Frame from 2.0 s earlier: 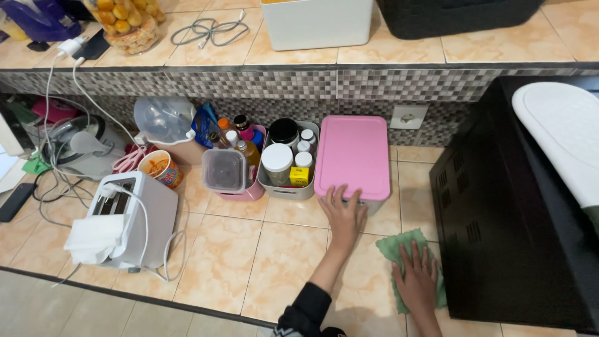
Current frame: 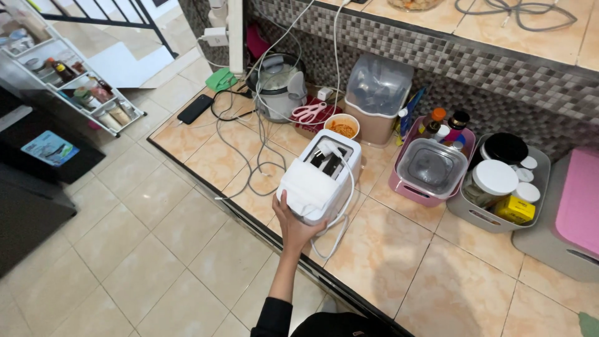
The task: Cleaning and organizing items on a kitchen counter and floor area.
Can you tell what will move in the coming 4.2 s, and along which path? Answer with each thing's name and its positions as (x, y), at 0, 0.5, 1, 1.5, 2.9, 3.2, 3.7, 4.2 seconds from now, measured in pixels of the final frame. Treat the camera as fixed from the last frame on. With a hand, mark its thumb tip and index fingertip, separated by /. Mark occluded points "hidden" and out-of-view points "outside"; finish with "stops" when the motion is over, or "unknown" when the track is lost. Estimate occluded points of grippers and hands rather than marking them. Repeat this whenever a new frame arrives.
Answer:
white toaster: (318, 180) (350, 209) (387, 250) (474, 282) outside outside outside outside
left hand: (327, 219)/(280, 190) (324, 251)/(307, 200) (339, 280)/(345, 225) (408, 305)/(428, 246) outside outside outside outside

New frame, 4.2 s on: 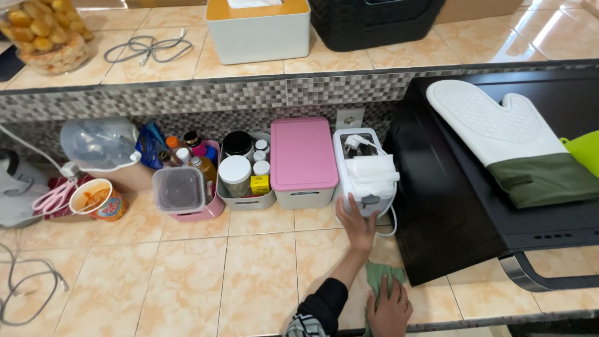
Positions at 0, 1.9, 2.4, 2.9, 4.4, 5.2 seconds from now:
white toaster: (364, 171) (338, 159) stops
green cleaning cloth: (385, 286) (184, 254) (149, 263) (39, 305) (183, 280) (229, 284)
grey basket of jars: (246, 172) (246, 172) (246, 172) (237, 176) (286, 265) (185, 248)
right hand: (373, 292)/(385, 280) (257, 244)/(259, 232) (229, 256)/(243, 237) (219, 215)/(237, 200) (343, 330)/(354, 324) (350, 333)/(361, 329)

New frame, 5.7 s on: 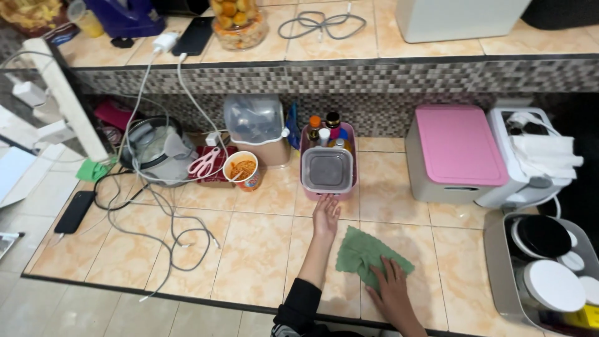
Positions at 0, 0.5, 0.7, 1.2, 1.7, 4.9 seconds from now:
green cleaning cloth: (373, 259) (411, 249) (414, 248) (411, 246) (410, 245) (376, 163)
pink basket of bottles with a clear tub: (328, 162) (328, 178) (325, 191) (290, 228) (225, 240) (188, 224)
left hand: (327, 199)/(326, 192) (322, 219)/(322, 210) (306, 231)/(306, 225) (234, 273)/(255, 249) (181, 285)/(195, 266) unknown
right hand: (368, 287)/(370, 268) (401, 270)/(413, 255) (406, 264)/(419, 250) (405, 259)/(418, 249) (403, 259)/(418, 252) (353, 149)/(369, 142)

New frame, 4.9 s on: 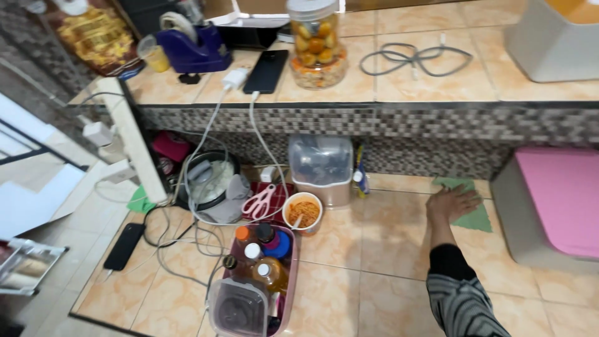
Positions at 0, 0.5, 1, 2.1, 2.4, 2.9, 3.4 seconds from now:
green cleaning cloth: (464, 203) (387, 181) (402, 191) (490, 290) outside (415, 213) (349, 221)
right hand: (438, 186)/(458, 179) (371, 183)/(374, 167) (379, 197)/(377, 182) (461, 295)/(464, 288) outside (389, 214)/(396, 200) (333, 231)/(328, 216)

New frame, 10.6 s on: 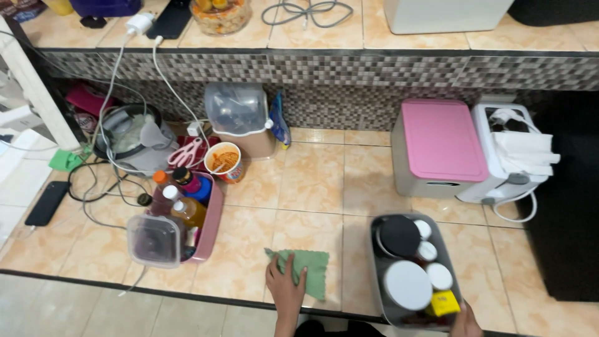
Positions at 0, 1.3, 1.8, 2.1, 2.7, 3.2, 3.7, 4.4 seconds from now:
green cleaning cloth: (301, 270) (298, 264) (298, 264) (298, 264) (291, 259) (243, 258) (219, 260) (308, 276)
grey basket of jars: (415, 270) (360, 173) (360, 146) (355, 145) (348, 148) stops
pink basket of bottles with a clear tub: (178, 218) (178, 218) (178, 218) (179, 213) (178, 215) (179, 217) (184, 219) (284, 221)
left hand: (303, 267)/(288, 254) (161, 266)/(154, 259) (177, 263)/(159, 255) (204, 256)/(137, 254) (202, 254)/(130, 262) (134, 234)/(137, 222) (156, 245)/(155, 234) (255, 242)/(245, 225)
right hand: (461, 318)/(460, 310) (352, 220)/(374, 206) (351, 189)/(355, 169) (338, 193)/(347, 169) (293, 270)/(287, 250) (242, 237)/(240, 232) (218, 230)/(220, 210) (313, 243)/(321, 225)

